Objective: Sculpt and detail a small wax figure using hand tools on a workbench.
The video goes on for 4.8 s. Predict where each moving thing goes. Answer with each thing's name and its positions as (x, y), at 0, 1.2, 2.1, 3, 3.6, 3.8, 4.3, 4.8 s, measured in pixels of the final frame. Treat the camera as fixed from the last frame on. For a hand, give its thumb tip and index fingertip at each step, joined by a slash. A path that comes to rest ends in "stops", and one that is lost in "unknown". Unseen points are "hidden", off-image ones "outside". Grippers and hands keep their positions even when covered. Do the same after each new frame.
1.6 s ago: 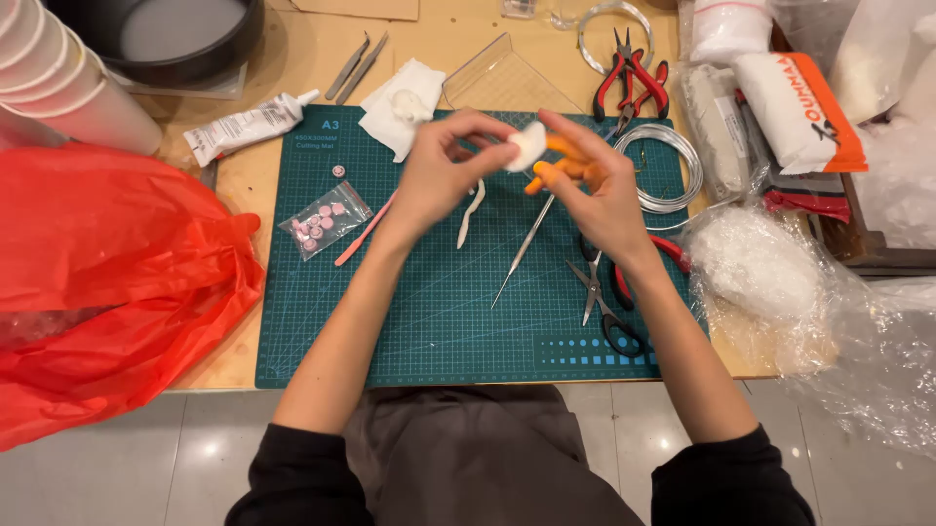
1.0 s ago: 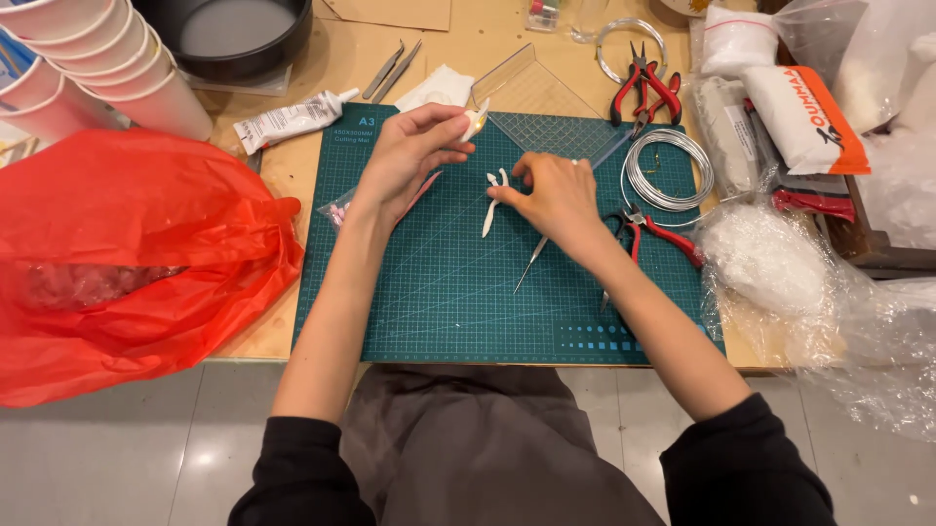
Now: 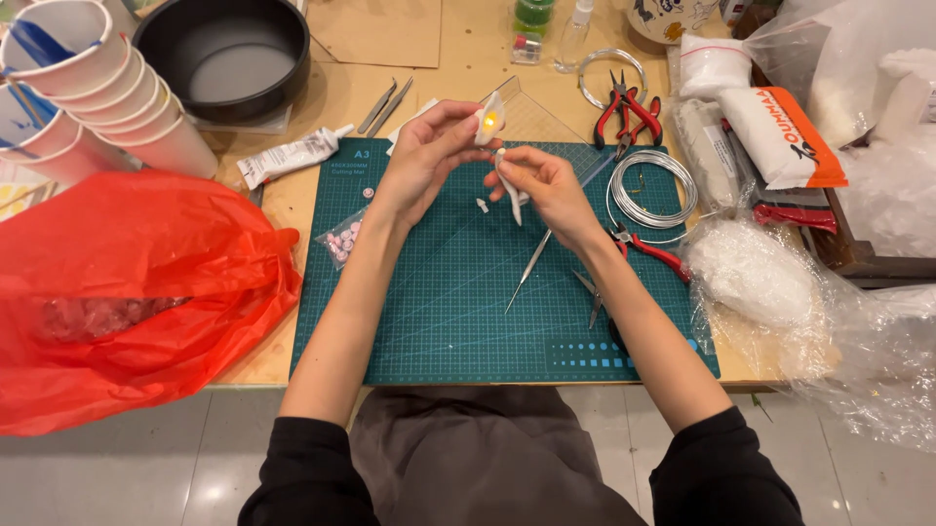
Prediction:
white wax disc with glowing LED: (490, 120) (531, 159) (561, 146) (547, 150) (542, 154) stops
thin white wax strip: (510, 190) (530, 220) (527, 228) (513, 185) (508, 159) (512, 159) (505, 168) hidden
small white wax scrap: hidden hidden (581, 196) (567, 200) stops
left hand: (470, 120)/(485, 110) (522, 163)/(522, 151) (503, 220)/(513, 205) (487, 145)/(499, 155) (511, 163)/(517, 158) (518, 163)/(514, 157) stops
right hand: (505, 166)/(490, 160) (516, 204)/(510, 204) (576, 139)/(550, 153) (567, 143)/(539, 156) (555, 147)/(536, 159) (550, 149)/(533, 161) (551, 152)/(533, 163) (545, 158)/(530, 167)

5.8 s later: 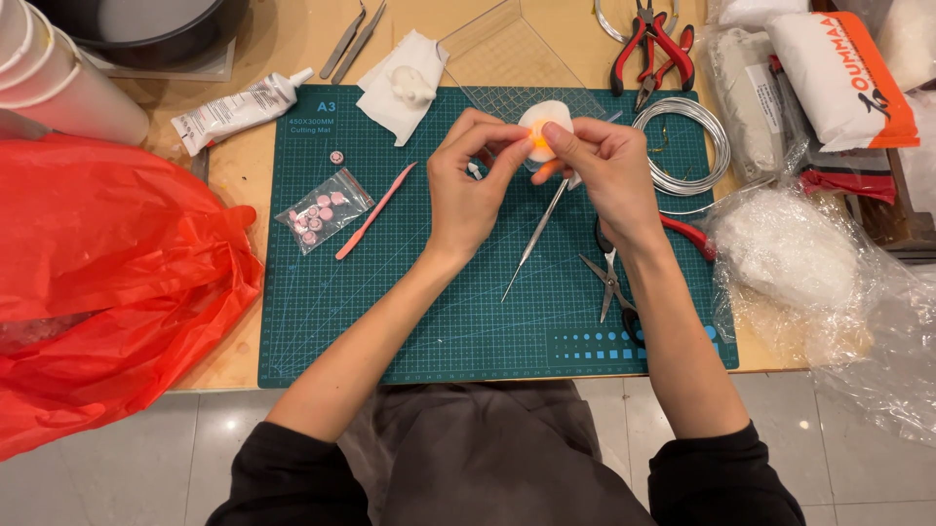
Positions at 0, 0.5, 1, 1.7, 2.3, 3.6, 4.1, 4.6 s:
white wax disc with glowing LED: (546, 129) (558, 122) (557, 123) (556, 137) (553, 142) (548, 136) (545, 140) (579, 125)
thin white wax strip: hidden (527, 143) (525, 149) (520, 188) (521, 193) hidden hidden (523, 160)
left hand: (526, 143)/(524, 135) (525, 150)/(524, 139) (526, 150)/(528, 138) (521, 153)/(532, 138) (520, 150)/(532, 136) (524, 145)/(523, 134) (526, 149)/(525, 136) (381, 159)/(382, 162)
right hand: (550, 130)/(535, 136) (569, 120)/(549, 126) (563, 126)/(548, 129) (564, 145)/(560, 114) (562, 142)/(557, 120) (562, 128)/(549, 100) (553, 138)/(543, 113) (607, 113)/(568, 90)

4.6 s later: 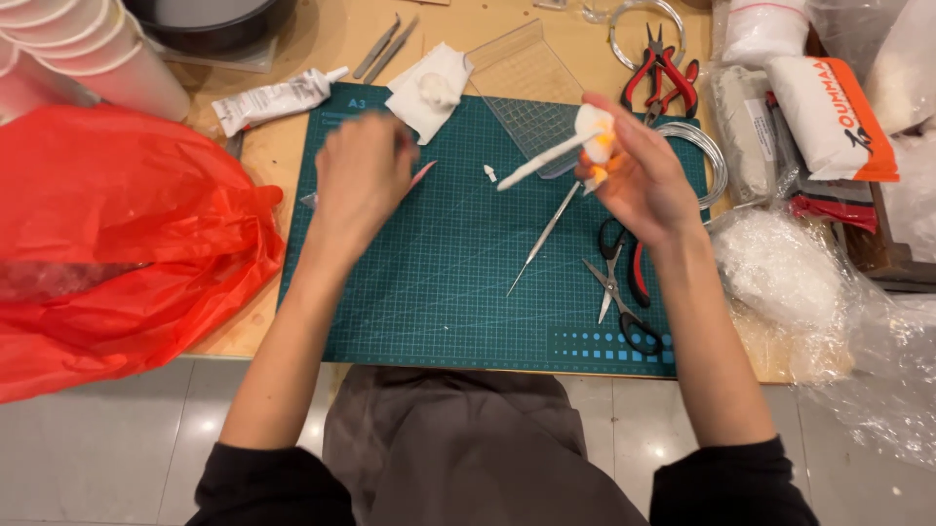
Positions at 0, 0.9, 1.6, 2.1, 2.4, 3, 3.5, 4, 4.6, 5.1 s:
white wax disc with glowing LED: (595, 133) (533, 186) stops
thin white wax strip: (540, 161) (530, 233) (531, 226) (530, 227) (532, 228) (531, 229) (532, 231) (529, 230) stops
pink sculpting tool: (417, 178) (486, 111) (476, 103) (484, 112) (481, 110) (478, 110) (476, 107) (483, 110) (476, 106) (478, 103)
small white wax scrap: (595, 178) (549, 216) stops
left hand: (405, 149)/(405, 152) (489, 127)/(491, 107) (492, 133)/(491, 123) (499, 140)/(502, 134) (497, 139)/(497, 132) (491, 135)/(485, 127) (488, 130)/(483, 125) (499, 139)/(495, 131) (491, 134)/(485, 128) (493, 135)/(487, 128)
right hand: (623, 123)/(588, 99) (549, 165)/(517, 158) stops

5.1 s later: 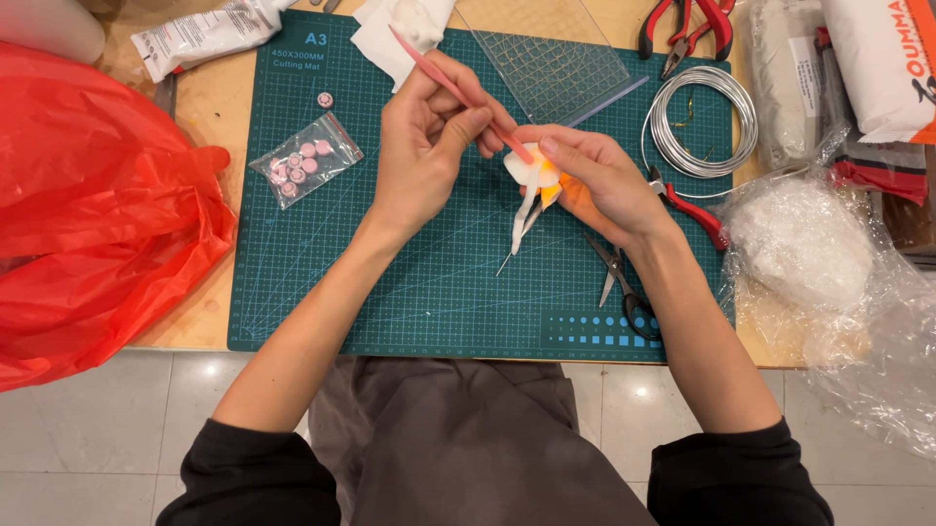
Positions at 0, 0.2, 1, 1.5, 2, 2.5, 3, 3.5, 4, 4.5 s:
white wax disc with glowing LED: (531, 165) (532, 163) (545, 148) (543, 140) stops
thin white wax strip: (522, 212) (522, 209) (509, 186) (509, 167) (509, 148) (508, 148) (507, 148) (505, 146) (493, 159) (494, 155)
pink sculpting tool: (461, 95) (464, 97) (458, 107) (481, 199) (510, 221) (505, 220) (511, 223) (506, 223) (531, 223) (532, 222)
left hand: (484, 106)/(478, 98) (487, 109)/(483, 105) (490, 112)/(470, 104) (532, 172)/(523, 171) (547, 196)/(535, 192) (541, 185)/(531, 184) (549, 198)/(534, 196) (544, 194)/(532, 189) (557, 206)/(520, 224) (554, 207)/(533, 209)
right hand: (549, 143)/(513, 135) (548, 142)/(511, 130) (564, 129)/(545, 123) (566, 125)/(536, 119) stops

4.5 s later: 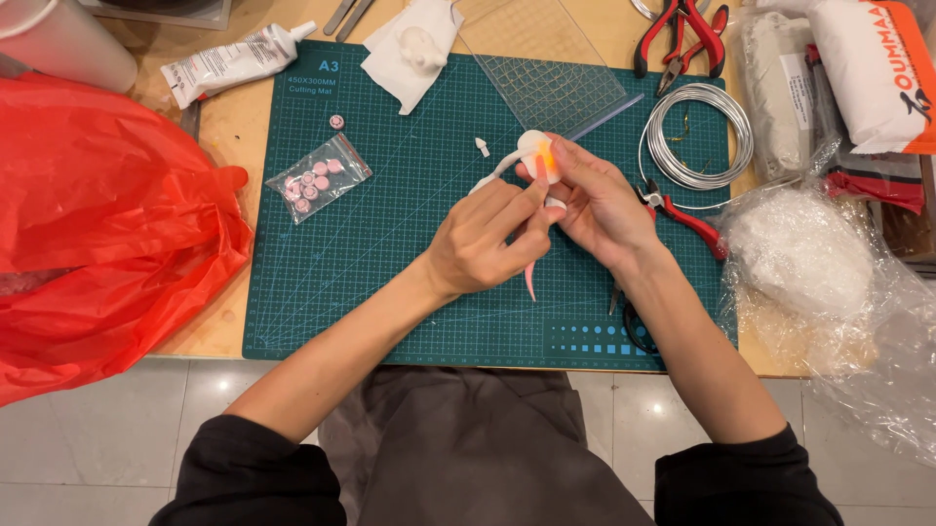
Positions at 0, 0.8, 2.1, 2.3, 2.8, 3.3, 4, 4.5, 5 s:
white wax disc with glowing LED: (540, 155) (540, 155) (546, 156) (545, 157) (543, 159) (554, 159) (616, 82) (609, 69) (621, 101)
thin white wax strip: (496, 172) (496, 172) (506, 190) (505, 191) (507, 195) (519, 188) (590, 170) (571, 153) (566, 167)
pink sculpting tool: (532, 234) (535, 232) (470, 149) (468, 147) (467, 121) (427, 178) (400, 214) stops
small white wax scrap: (556, 205) (554, 206) (557, 207) (556, 206) (558, 207) (576, 203) hidden hidden hidden
left hand: (553, 219)/(533, 221) (554, 217)/(528, 227) (502, 144)/(496, 153) (499, 145)/(493, 153) (484, 122)/(468, 105) (449, 191)/(426, 162) (581, 138)/(593, 132) (566, 122)/(582, 117) (574, 141)/(584, 141)
right hand: (566, 146)/(536, 136) (567, 144)/(539, 136) (569, 141)/(538, 139) (567, 142)/(539, 139) (568, 143)/(536, 138) (576, 148)/(555, 121) (684, 130)/(723, 22) (628, 80)/(626, 38) (624, 108)/(638, 34)

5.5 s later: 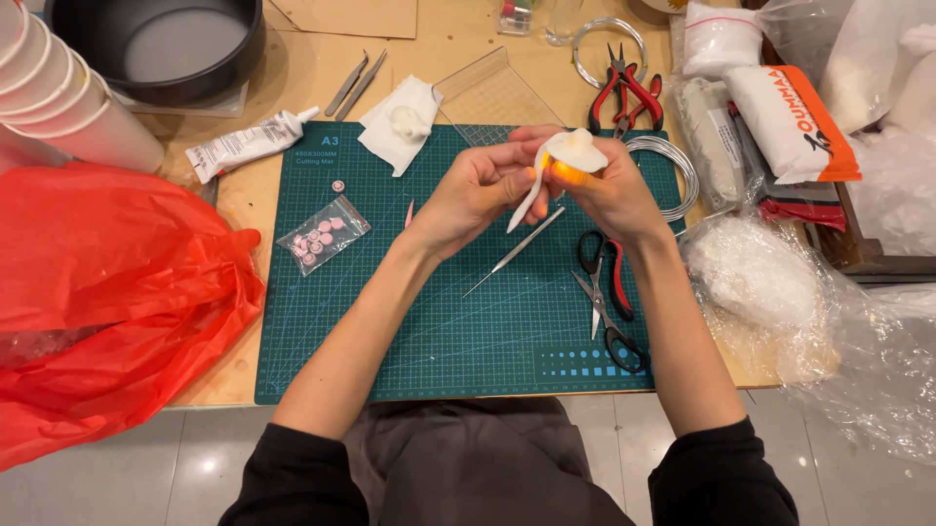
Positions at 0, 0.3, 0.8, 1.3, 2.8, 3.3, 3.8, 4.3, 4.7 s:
white wax disc with glowing LED: (576, 152) (586, 163) (583, 166) (555, 152) (358, 79) (405, 125) (393, 128) (396, 110) (396, 110)
thin white wax strip: (528, 197) (541, 176) (541, 175) (507, 179) (366, 126) (384, 155) (378, 146) (369, 135) (369, 135)
white wax figure: (408, 123) (408, 123) (408, 123) (408, 123) (408, 127) (496, 83) (526, 106) (556, 104) (549, 104)
small white wax scrap: hidden hidden hidden hidden hidden (519, 152) (529, 174) (529, 178) (523, 182)
left hand: (531, 171)/(556, 167) (540, 187)/(551, 177) (538, 180)/(549, 182) (517, 171)/(525, 171) (358, 102)/(369, 98) (392, 126)/(393, 126) (377, 136)/(363, 123) (519, 126)/(515, 104) (515, 121)/(517, 108)
right hand: (552, 169)/(530, 155) (565, 162)/(545, 157) (558, 159)/(540, 162) (556, 157)/(555, 121) (412, 128)/(425, 135) (516, 87)/(486, 85) (540, 114)/(511, 103) (567, 115)/(540, 95) (561, 120)/(531, 103)

